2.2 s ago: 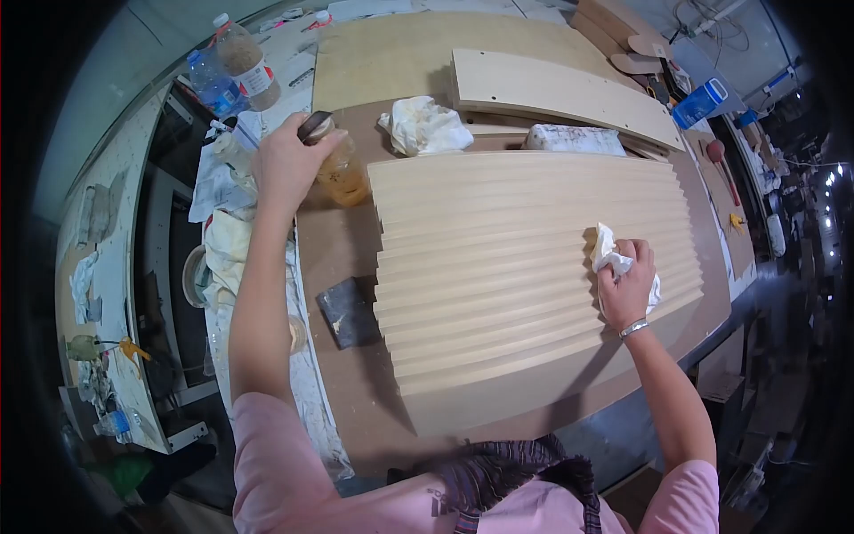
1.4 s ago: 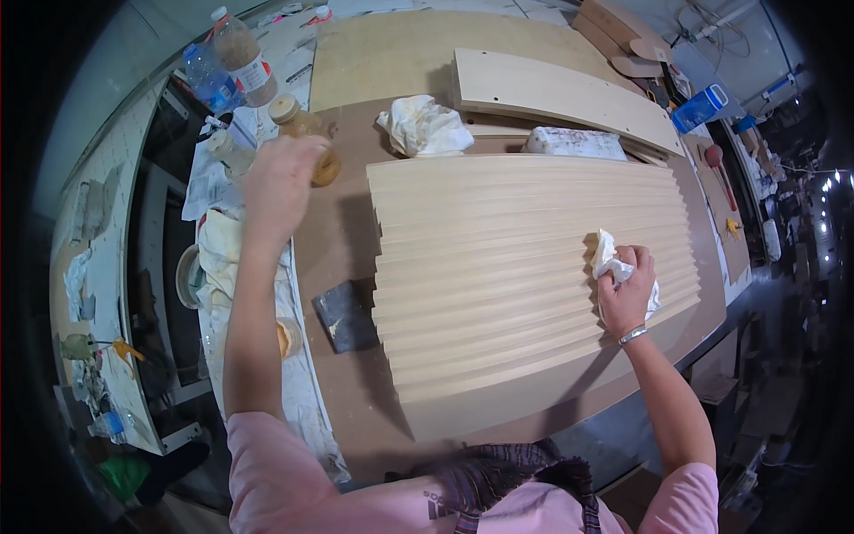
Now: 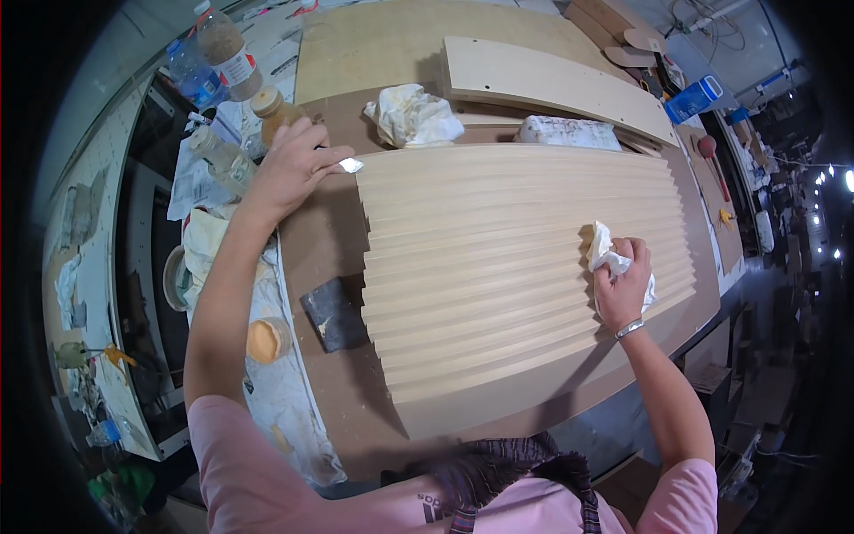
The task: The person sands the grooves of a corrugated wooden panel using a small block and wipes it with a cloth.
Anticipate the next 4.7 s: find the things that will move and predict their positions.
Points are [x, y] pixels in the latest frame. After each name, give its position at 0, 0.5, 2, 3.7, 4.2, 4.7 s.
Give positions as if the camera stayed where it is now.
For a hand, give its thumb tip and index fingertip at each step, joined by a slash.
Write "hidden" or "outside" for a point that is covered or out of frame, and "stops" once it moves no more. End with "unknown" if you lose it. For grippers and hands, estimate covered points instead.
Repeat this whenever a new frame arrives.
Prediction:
narrow metal blade: [348, 166] [343, 169] [320, 240] stops
white wiping cloth: [614, 262] [614, 262] [610, 253] [410, 257] [315, 366] [308, 354]
left hand: [339, 172]/[350, 154] [337, 172]/[345, 157] [303, 315]/[317, 304] [392, 227]/[390, 197] [322, 338]/[311, 322] [273, 343]/[268, 333]
right hand: [603, 265]/[611, 244] [603, 264]/[611, 244] [600, 255]/[609, 240] [539, 488]/[536, 488] [560, 464]/[557, 465] [640, 368]/[642, 365]

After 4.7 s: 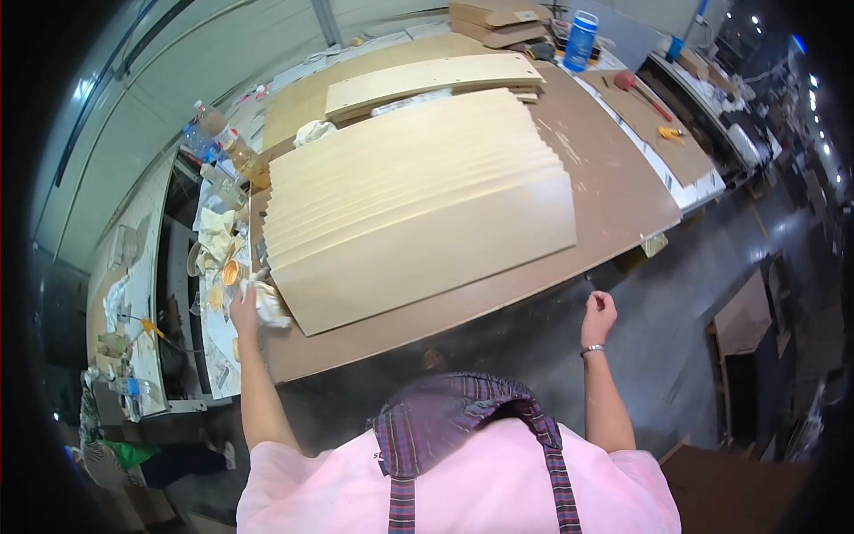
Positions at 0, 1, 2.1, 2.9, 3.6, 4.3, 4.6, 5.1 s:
small putty scraper: [235, 348] [235, 348] [240, 358] [284, 235] [320, 234] [367, 217] [351, 223] [297, 244]
left hand: [242, 287]/[243, 286] [330, 252]/[315, 228] [249, 364]/[238, 361] [279, 246]/[280, 230] [314, 253]/[319, 232] [361, 227]/[370, 210] [354, 234]/[358, 219] [294, 260]/[298, 240]
right hand: [589, 298]/[591, 295] [571, 184]/[584, 177] [546, 183]/[561, 173] [537, 190]/[551, 175] [532, 191]/[548, 176] stops

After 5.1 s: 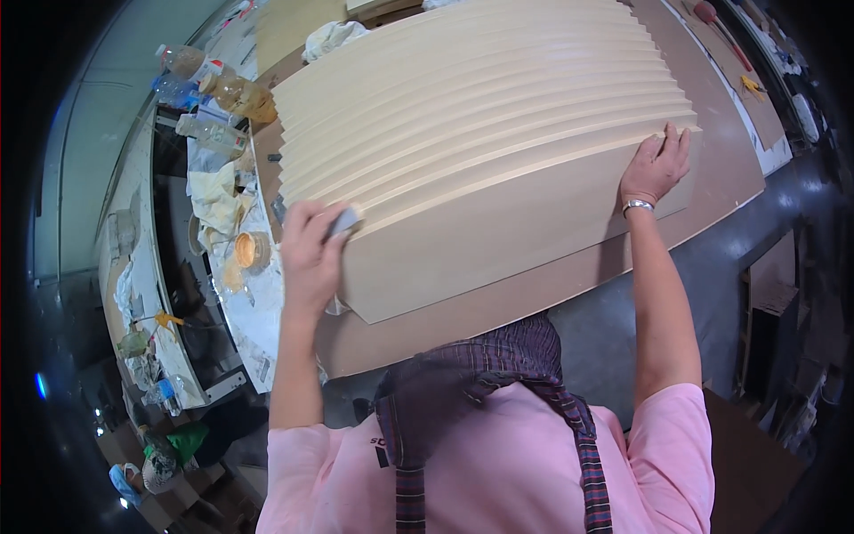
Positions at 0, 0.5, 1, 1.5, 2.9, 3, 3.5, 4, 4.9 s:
white wiping cloth: [335, 304] [335, 304] [335, 304] [335, 304] [268, 250] [243, 252] [421, 190] [650, 117] [343, 176]
small putty scraper: [344, 220] [290, 251] [249, 304] [267, 324] stops
left hand: [338, 235]/[340, 207] [295, 263]/[290, 237] [259, 309]/[246, 292] [335, 291]/[323, 272] [271, 250]/[267, 248] [224, 245]/[218, 237] [438, 235]/[416, 157] [645, 157]/[649, 101] [319, 200]/[327, 179]
right hand: [650, 136]/[670, 121] [656, 134]/[672, 120] [663, 133]/[676, 118] [663, 133]/[674, 120] [647, 135]/[666, 120] [650, 136]/[668, 121] [639, 136]/[663, 120] [656, 165]/[673, 144] [661, 120]/[652, 108]

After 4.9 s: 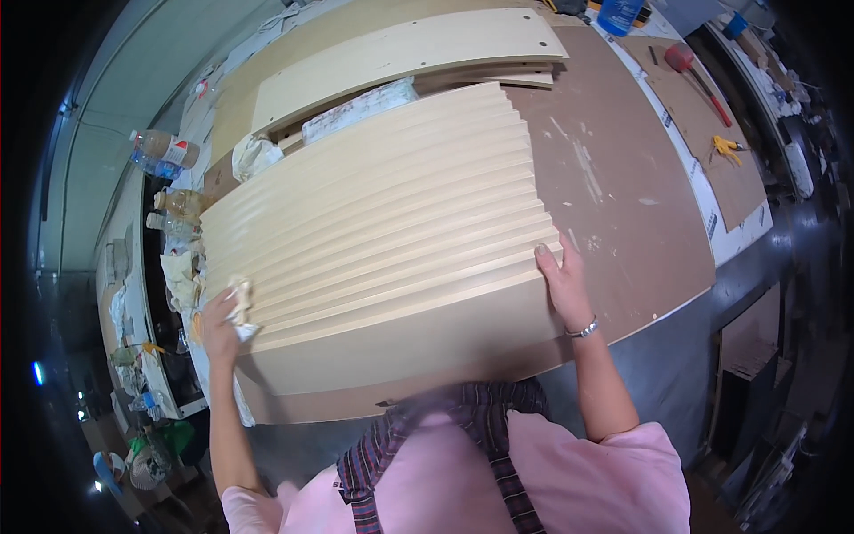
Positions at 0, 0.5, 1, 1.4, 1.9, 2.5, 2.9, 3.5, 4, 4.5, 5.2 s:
white wiping cloth: [242, 308] [455, 208] [267, 356] stops
stack of light wooden panels: [390, 240] [390, 240] [388, 244] [387, 238] [382, 250] [395, 249] [382, 262] [404, 263] [414, 278] [410, 285] [423, 287]
stained white wrapped block: [359, 111] [359, 111] [359, 111] [359, 111] [359, 111] [359, 111] [359, 111] [359, 111] [359, 111] [371, 129] [394, 175]
left hand: [240, 310]/[244, 294] [451, 234]/[462, 190] [204, 280]/[202, 259] [205, 267]/[236, 259] [203, 241]/[221, 239] [292, 167]/[288, 184] [287, 193]/[275, 206] [296, 233]/[274, 238] [302, 250]/[287, 245] [342, 163]/[329, 132] [372, 210]/[376, 154]
right hand: [537, 246]/[542, 223] [537, 247]/[540, 226] [562, 146]/[546, 144] [552, 111]/[559, 124] [537, 109]/[538, 129] [503, 108]/[516, 122] [485, 224]/[489, 142] [394, 365]/[363, 353] [402, 380]/[379, 353] [427, 257]/[447, 187] [427, 257]/[446, 189]

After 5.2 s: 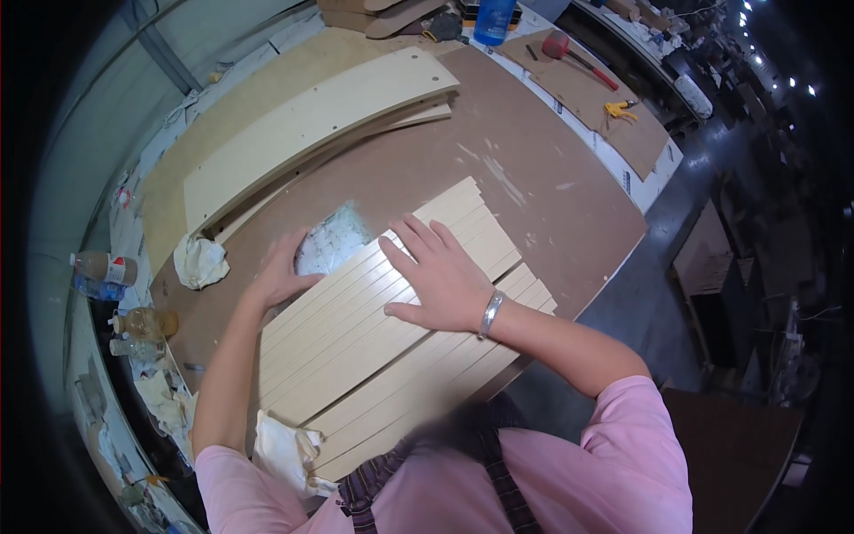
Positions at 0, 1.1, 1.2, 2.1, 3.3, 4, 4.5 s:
stack of light wooden panels: [394, 334] [356, 360] [356, 359] [355, 351] [345, 346] stops
stained white wrapped block: [334, 242] [305, 255] stops
left hand: [323, 280]/[308, 227] [196, 423]/[205, 401] [196, 421]/[207, 401] [226, 493]/[232, 463] [184, 391]/[170, 382] [194, 362]/[193, 356] [203, 366]/[202, 357]
right hand: [393, 304]/[389, 239] [490, 175]/[472, 160] [490, 174]/[470, 162] [516, 191]/[488, 185] [462, 373]/[418, 319] [461, 382]/[434, 314] [460, 390]/[438, 324]

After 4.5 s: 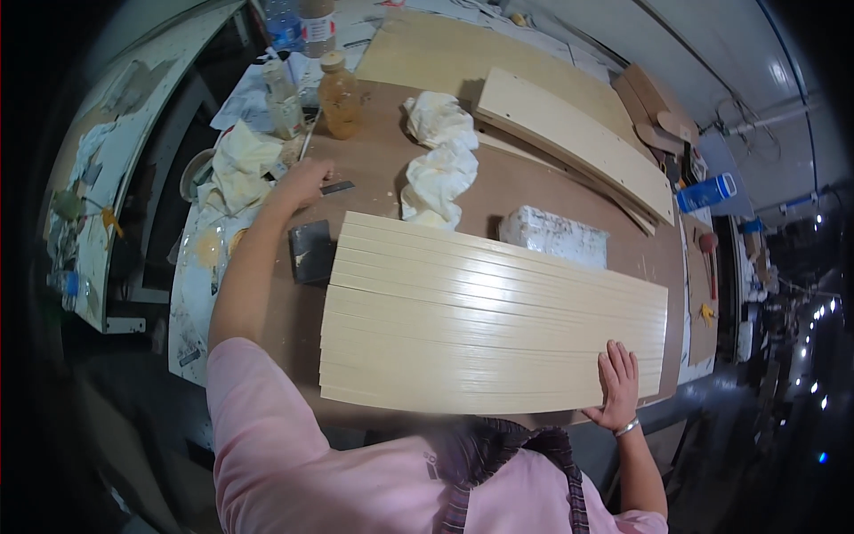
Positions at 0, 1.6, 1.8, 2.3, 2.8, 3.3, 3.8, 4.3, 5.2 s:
narrow metal blade: [335, 188] [388, 399] [391, 396] [427, 386] [455, 409] [463, 393] [432, 380] [421, 382] [484, 387]
stack of light wooden panels: [494, 324] [494, 324] [494, 324] [494, 324] [489, 307] [499, 313] [541, 331] [553, 339] [553, 339]
left hand: [318, 187]/[327, 180] [453, 415]/[452, 415] [449, 415]/[448, 415] [466, 410]/[465, 410] [478, 415]/[467, 401] [492, 416]/[488, 405] [465, 409]/[468, 399] [453, 411]/[456, 403] [521, 412]/[525, 405]
right hand: [579, 405]/[602, 353] [578, 399]/[584, 362] [577, 398]/[586, 360] [577, 398]/[586, 360] [605, 275]/[606, 254] [601, 274]/[606, 263] [650, 358]/[660, 321] [642, 362]/[657, 326] [640, 363]/[657, 326]

